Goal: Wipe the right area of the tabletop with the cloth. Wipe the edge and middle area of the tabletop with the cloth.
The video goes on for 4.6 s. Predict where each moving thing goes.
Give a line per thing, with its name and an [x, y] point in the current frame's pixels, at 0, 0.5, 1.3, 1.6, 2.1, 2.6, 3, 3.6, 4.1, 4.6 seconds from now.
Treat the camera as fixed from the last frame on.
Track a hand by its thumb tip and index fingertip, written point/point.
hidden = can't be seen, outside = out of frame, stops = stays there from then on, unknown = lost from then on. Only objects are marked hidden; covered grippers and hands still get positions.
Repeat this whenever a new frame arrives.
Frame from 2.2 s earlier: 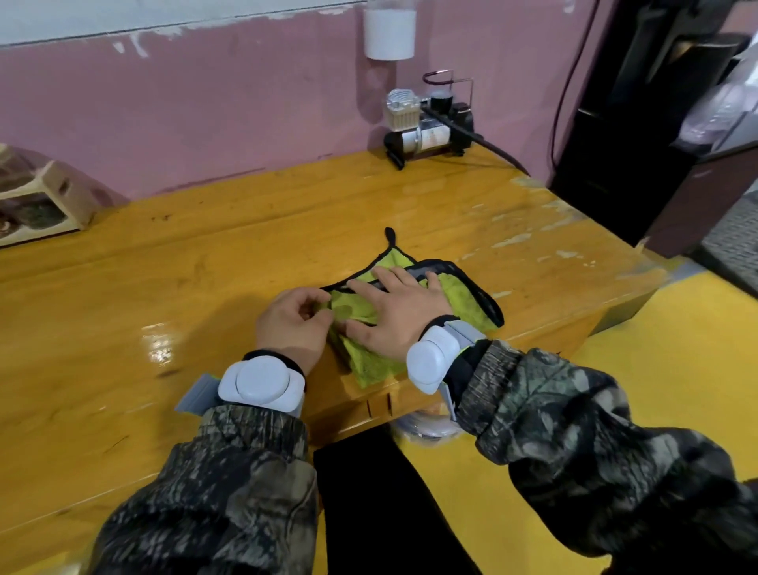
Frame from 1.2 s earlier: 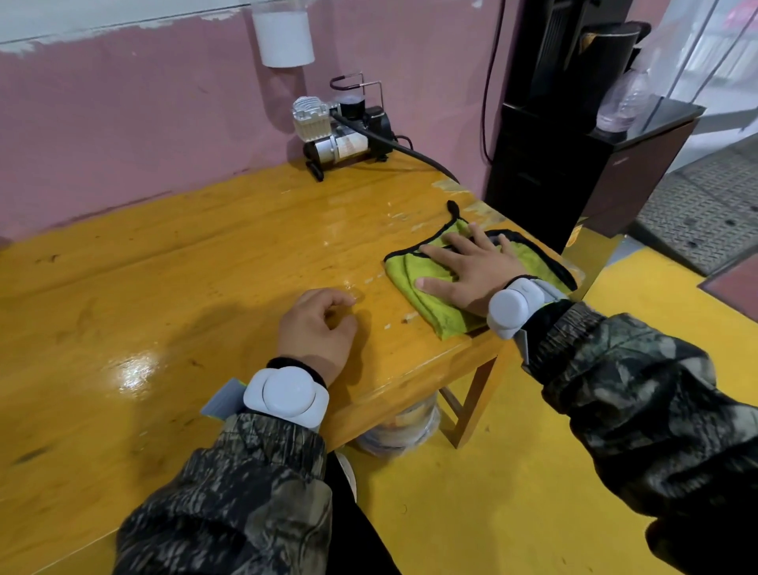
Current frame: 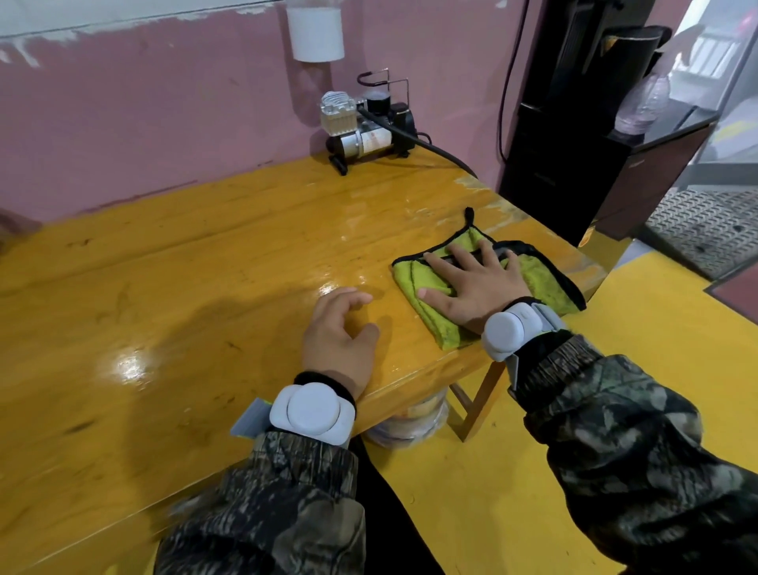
green cloth with black trim: [481, 282] [434, 311] [300, 361] [266, 378] [232, 387] [130, 424] [38, 460] outside outside outside
left hand: [370, 322]/[376, 300] [297, 348]/[300, 328] [156, 408]/[158, 391] [133, 422]/[134, 404] [105, 420]/[83, 410] outside outside outside outside outside
right hand: [419, 287]/[427, 251] [363, 319]/[377, 275] [207, 387]/[240, 324] [215, 399]/[243, 330] [196, 438]/[207, 355] [72, 507]/[82, 414] outside outside outside outside

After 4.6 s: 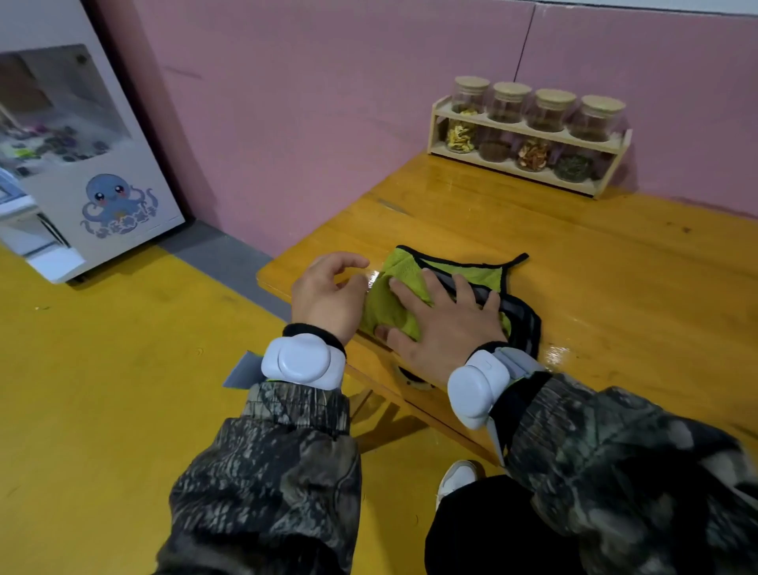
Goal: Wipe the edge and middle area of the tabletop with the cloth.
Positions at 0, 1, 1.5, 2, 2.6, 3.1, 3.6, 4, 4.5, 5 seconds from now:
green cloth with black trim: [450, 307] [353, 265] [384, 245] [411, 211] [427, 218] [476, 248] [531, 272] [536, 276] [609, 317] [738, 367]
left hand: [358, 271]/[370, 263] [266, 253]/[280, 239] [307, 228]/[315, 213] [341, 225]/[342, 211] [357, 233]/[361, 223] [414, 253]/[419, 239] [460, 263]/[466, 250] [458, 266]/[460, 252] [538, 303]/[538, 288] [652, 341]/[655, 323]
right hand: [383, 326]/[393, 275] [284, 278]/[304, 237] [319, 253]/[343, 220] [352, 221]/[372, 196] [375, 229]/[394, 204] [429, 265]/[441, 231] [481, 261]/[489, 243] [480, 257]/[498, 234] [546, 288]/[566, 260] [660, 326]/[676, 295]

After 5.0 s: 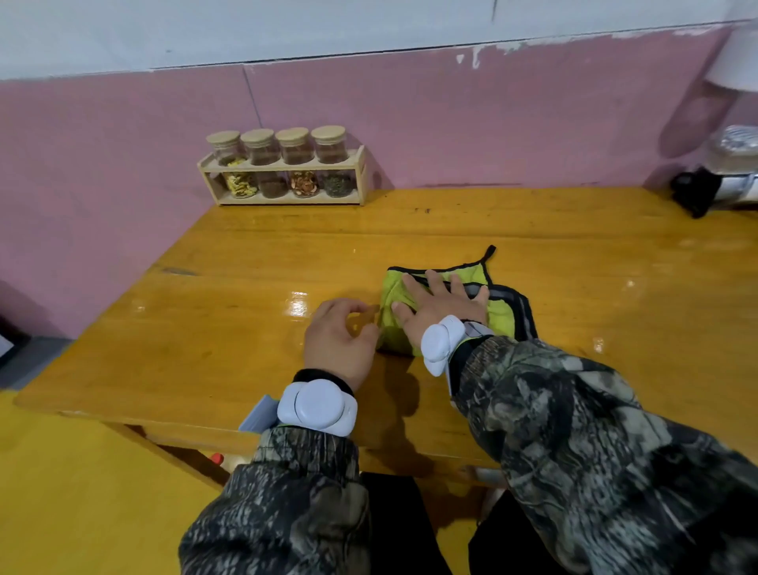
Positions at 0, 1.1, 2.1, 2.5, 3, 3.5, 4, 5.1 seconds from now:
green cloth with black trim: [454, 311] [616, 306] outside outside outside outside outside [753, 253]
left hand: [368, 322]/[369, 307] [564, 309]/[568, 294] [711, 312]/[731, 302] [731, 298]/[741, 291] [750, 291]/[747, 285] [734, 285]/[737, 284] [743, 286]/[741, 282] [751, 292]/[745, 283]
right hand: [393, 302]/[407, 271] [560, 291]/[565, 262] [745, 308]/[752, 275] outside outside outside outside [693, 242]/[702, 221]

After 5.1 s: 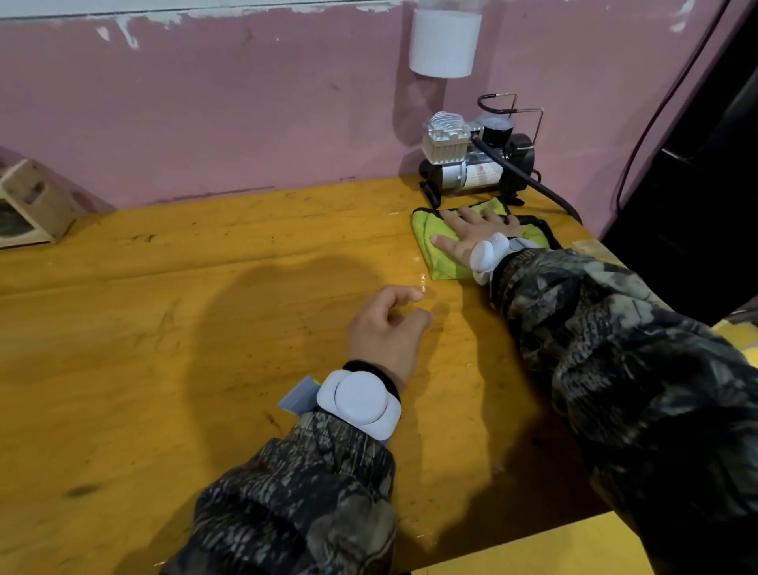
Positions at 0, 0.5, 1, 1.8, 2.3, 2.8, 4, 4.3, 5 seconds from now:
green cloth with black trim: [480, 241] [436, 249] [385, 256] [289, 265] [222, 267] [166, 270] outside outside outside
left hand: [428, 312]/[427, 300] [349, 303]/[352, 278] [272, 302]/[270, 285] [103, 321]/[97, 307] [6, 334]/outside outside outside outside outside
right hand: [430, 238]/[442, 211] [390, 247]/[403, 218] [332, 255]/[353, 226] [225, 270]/[257, 236] [157, 275]/[194, 240] [91, 281]/[138, 244] outside outside outside

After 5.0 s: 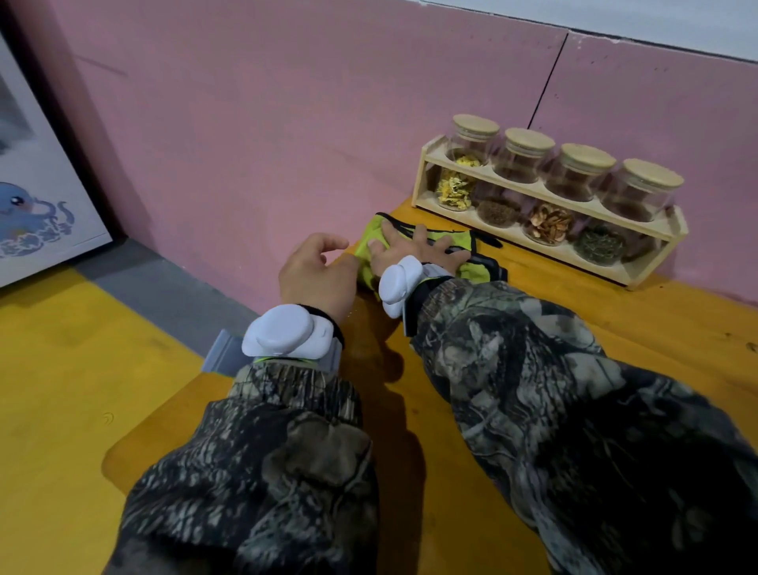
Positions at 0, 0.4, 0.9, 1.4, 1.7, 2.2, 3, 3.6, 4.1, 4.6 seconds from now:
green cloth with black trim: [424, 254] [424, 240] [455, 252] [554, 302] [608, 326] [682, 346] [697, 319] [721, 324] outside outside
left hand: [347, 256]/[351, 241] [357, 263]/[361, 247] [386, 272]/[394, 263] [425, 294]/[432, 286] [486, 312]/[492, 296] [648, 336]/[659, 319] [665, 332]/[673, 317] [660, 331]/[664, 319] [690, 348]/[695, 338] outside
right hand: [376, 240]/[390, 219] [386, 238]/[398, 217] [415, 248]/[430, 228] [494, 284]/[511, 259] [549, 305]/[563, 277] [627, 320]/[638, 292] [649, 295]/[644, 273] [664, 298]/[667, 273] unknown

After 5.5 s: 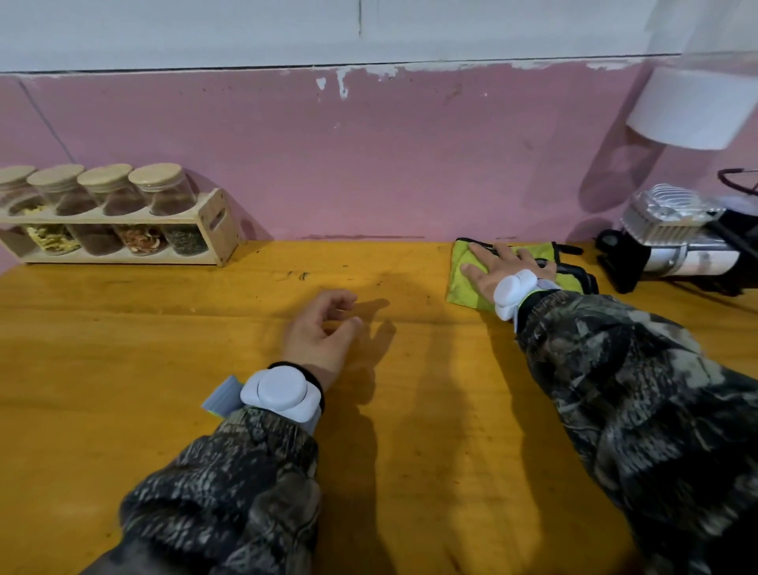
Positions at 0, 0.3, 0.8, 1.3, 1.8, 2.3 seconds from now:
green cloth with black trim: [516, 275] [547, 277] [515, 276] [436, 270] [328, 268] [280, 262]
left hand: [358, 315]/[361, 298] [354, 314]/[357, 298] [348, 314]/[354, 293] [291, 313]/[297, 294] [193, 306]/[196, 294] [173, 301]/[180, 294]
right hand: [464, 265]/[475, 242] [503, 269]/[510, 247] [461, 267]/[474, 245] [379, 263]/[398, 242] [276, 268]/[294, 243] [226, 263]/[245, 241]

